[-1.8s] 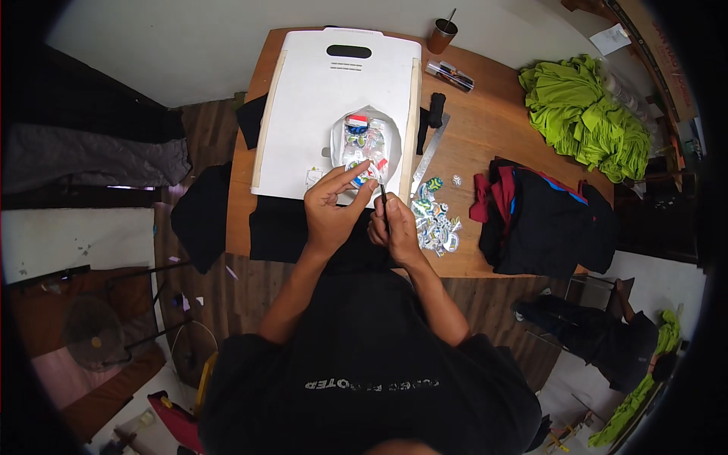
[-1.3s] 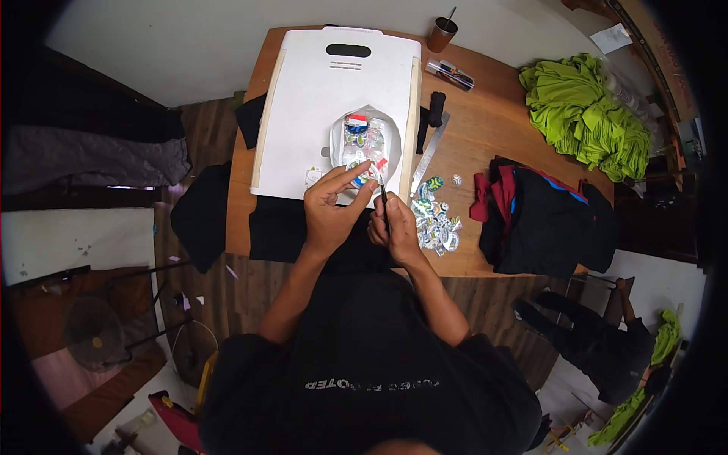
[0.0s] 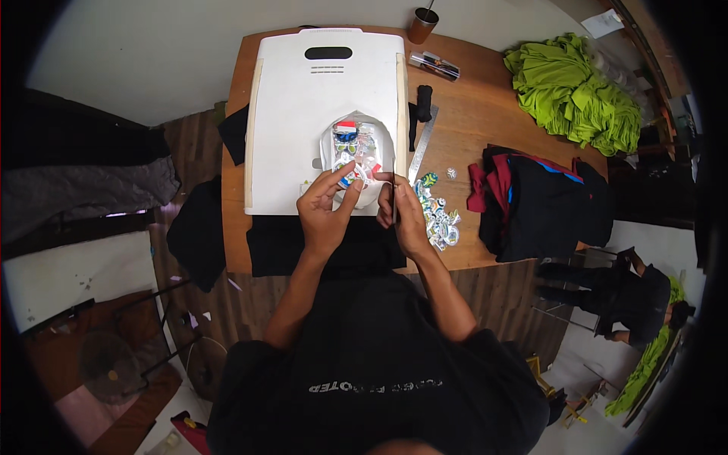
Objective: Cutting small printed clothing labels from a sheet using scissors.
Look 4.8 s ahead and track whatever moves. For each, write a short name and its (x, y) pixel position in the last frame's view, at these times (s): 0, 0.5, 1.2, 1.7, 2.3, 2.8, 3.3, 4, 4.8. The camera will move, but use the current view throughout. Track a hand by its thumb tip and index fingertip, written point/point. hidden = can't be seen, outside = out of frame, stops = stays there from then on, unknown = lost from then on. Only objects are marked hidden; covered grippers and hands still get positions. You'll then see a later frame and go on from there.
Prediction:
black thread snips: (395, 196) (405, 180) (399, 171) (377, 216) (383, 224) (379, 233) (383, 230) (390, 218) (401, 207)
colorful printed label with white backing: (351, 177) (359, 179) (364, 172) (360, 204) (366, 209) (362, 219) (365, 216) (363, 205) (361, 205)
left hand: (356, 181)/(350, 158) (365, 180)/(362, 158) (367, 177)/(366, 153) (361, 207)/(360, 183) (368, 213)/(366, 188) (365, 224)/(363, 197) (369, 220)/(366, 193) (365, 212)/(359, 200) (363, 209)/(355, 187)
right hand: (397, 180)/(371, 176) (378, 174)/(378, 179) (395, 167)/(379, 167) (383, 218)/(363, 227) (388, 223)/(371, 237) (385, 231)/(368, 246) (390, 228)/(374, 244) (397, 217)/(379, 231) (408, 204)/(379, 198)

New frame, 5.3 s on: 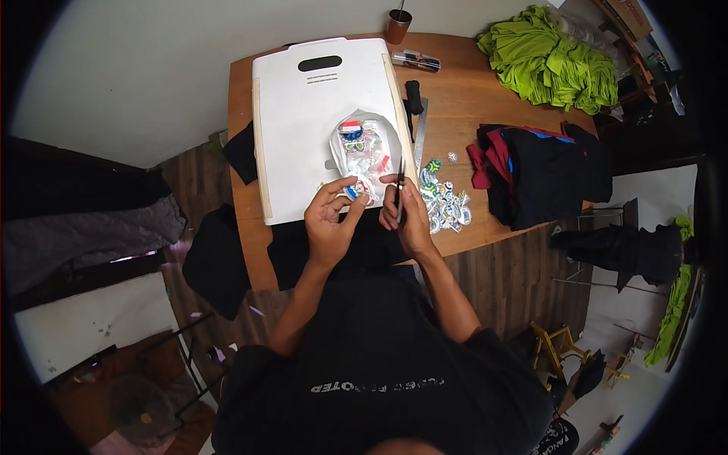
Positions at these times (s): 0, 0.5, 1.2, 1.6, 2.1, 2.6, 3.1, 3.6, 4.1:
black thread snips: (400, 185) (404, 188) (393, 218) (396, 205) (394, 218) (390, 213) (397, 208) stops
colorful printed label with white backing: (356, 190) (354, 191) (366, 212) (369, 192) (369, 177) (369, 179) (371, 176) stops
left hand: (361, 195)/(351, 174) (357, 196)/(350, 173) (357, 209)/(350, 185) (365, 200)/(364, 184) (367, 190)/(359, 165) (368, 192)/(361, 166) unknown
right hand: (401, 180)/(378, 176) (380, 185)/(376, 185) (370, 223)/(371, 223) (378, 212)/(374, 208) (399, 221)/(379, 231) (396, 219)/(380, 231) (402, 211)/(388, 226) stops

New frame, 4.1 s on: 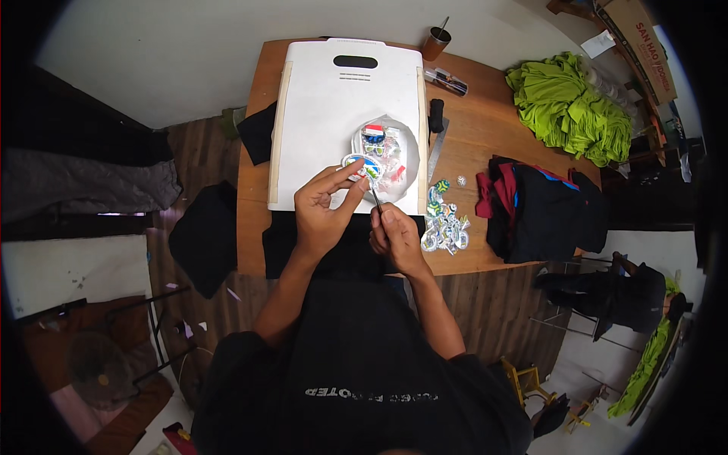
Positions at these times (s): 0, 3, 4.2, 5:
black thread snips: (378, 205) hidden (383, 200) (360, 223)
colorful printed label with white backing: (363, 169) (375, 164) (365, 170) (343, 201)
left hand: (361, 183)/(359, 157) (368, 174)/(368, 152) (363, 174)/(362, 153) (340, 204)/(341, 185)

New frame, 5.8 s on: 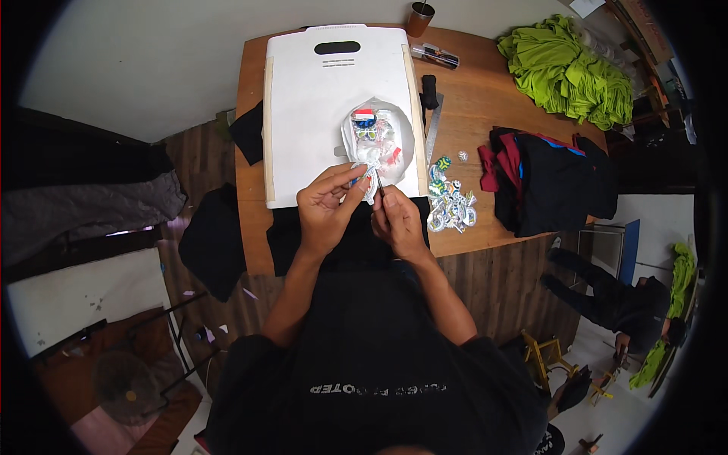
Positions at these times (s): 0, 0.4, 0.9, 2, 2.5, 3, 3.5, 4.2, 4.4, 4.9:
black thread snips: (382, 193) (382, 194) (382, 193) (370, 193) (377, 190) (385, 191) (385, 190) (405, 172) (405, 179) (409, 179)
right hand: (385, 190)/(371, 205) (388, 192)/(371, 207) (389, 190)/(371, 206) (374, 190)/(361, 207) (382, 187)/(370, 205) (391, 188)/(378, 206) (392, 186)/(378, 205) (395, 172)/(380, 161) (376, 176)/(373, 163) (378, 173)/(377, 172)

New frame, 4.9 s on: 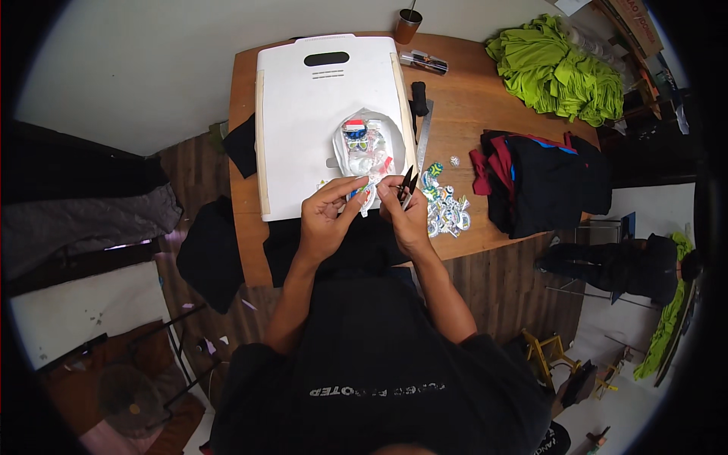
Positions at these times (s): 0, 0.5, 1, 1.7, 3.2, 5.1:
black thread snips: (407, 188) (409, 187) (414, 184) (407, 160) (372, 204) (375, 203)
colorful printed label with white backing: (363, 192) (364, 192) (356, 190) (344, 190) hidden (354, 192)
left hand: (358, 194)/(362, 174) (361, 194)/(365, 174) (353, 189)/(356, 169) (341, 191)/(341, 172) unknown
right hand: (377, 183)/(376, 181) (377, 183)/(376, 179) (384, 177)/(382, 180) (387, 160)/(391, 157) (376, 203)/(359, 216) (379, 204)/(366, 219)

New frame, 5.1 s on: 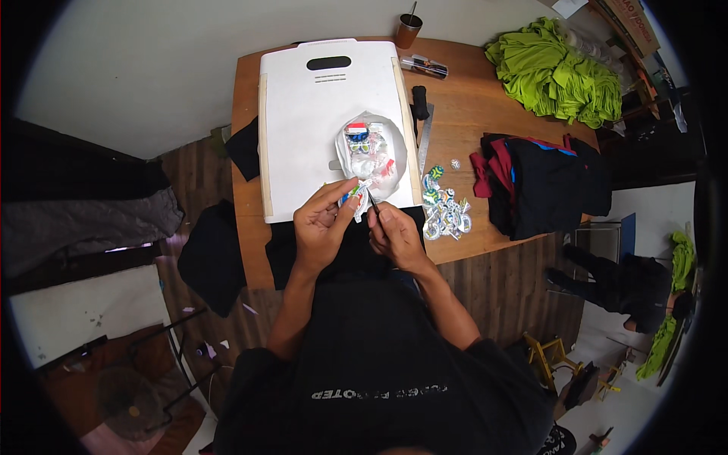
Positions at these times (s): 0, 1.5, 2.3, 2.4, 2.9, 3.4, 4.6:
black thread snips: (375, 208) (376, 210) (403, 197) (404, 197) (401, 198) (416, 177) (378, 207)
right hand: (379, 208)/(366, 224) (381, 210)/(368, 226) (368, 196)/(368, 181) (367, 196)/(367, 185) (372, 189)/(370, 190) (389, 173)/(387, 170) (384, 203)/(361, 215)

